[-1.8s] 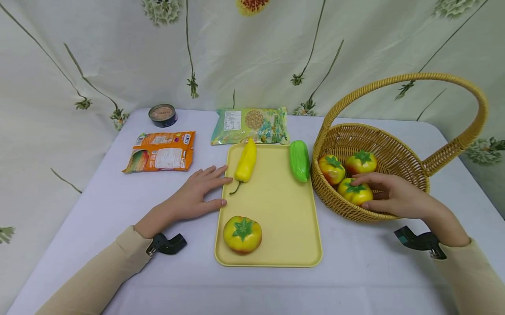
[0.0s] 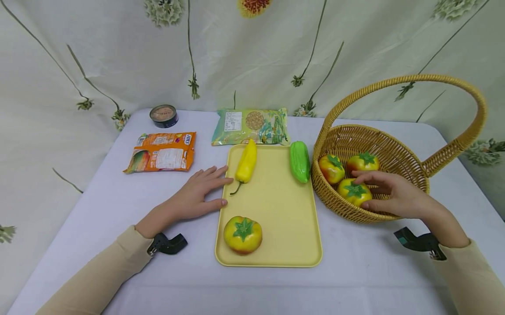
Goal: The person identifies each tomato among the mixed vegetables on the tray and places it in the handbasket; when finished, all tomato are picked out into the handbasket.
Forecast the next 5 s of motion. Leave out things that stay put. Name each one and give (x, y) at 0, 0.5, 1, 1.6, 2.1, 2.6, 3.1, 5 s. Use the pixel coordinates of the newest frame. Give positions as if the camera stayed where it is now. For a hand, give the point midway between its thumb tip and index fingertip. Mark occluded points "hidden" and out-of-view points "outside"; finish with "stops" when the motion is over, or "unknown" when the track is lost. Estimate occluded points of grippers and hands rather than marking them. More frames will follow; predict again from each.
right hand: (346, 196) (350, 193) (341, 183) (299, 193) (258, 211) (242, 235) (241, 242) (238, 239)

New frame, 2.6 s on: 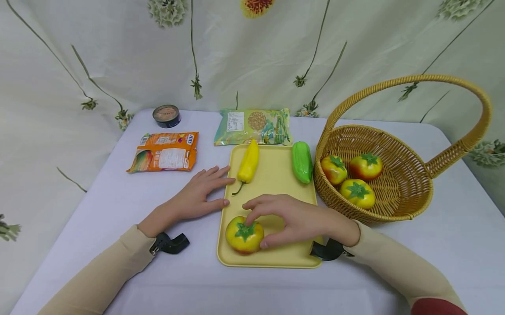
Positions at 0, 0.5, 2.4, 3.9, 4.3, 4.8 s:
yellow-red tomato: (245, 235) (245, 236) (250, 234) (251, 230) (256, 218) (270, 207)
right hand: (244, 235) (243, 242) (240, 239) (242, 235) (246, 224) (262, 212)

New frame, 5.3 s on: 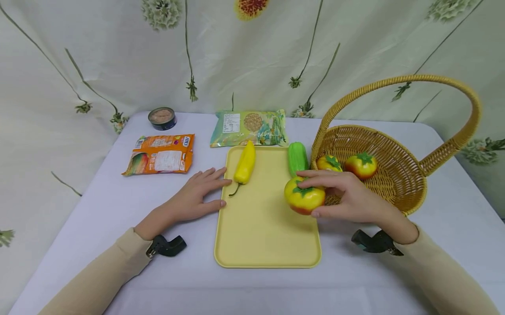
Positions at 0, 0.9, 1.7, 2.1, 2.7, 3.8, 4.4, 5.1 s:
yellow-red tomato: (305, 195) (367, 177) (387, 172) (386, 175) (381, 177) (377, 179) (375, 182) (373, 184)
right hand: (295, 200) (357, 182) (376, 175) (375, 177) (369, 178) (366, 181) stops

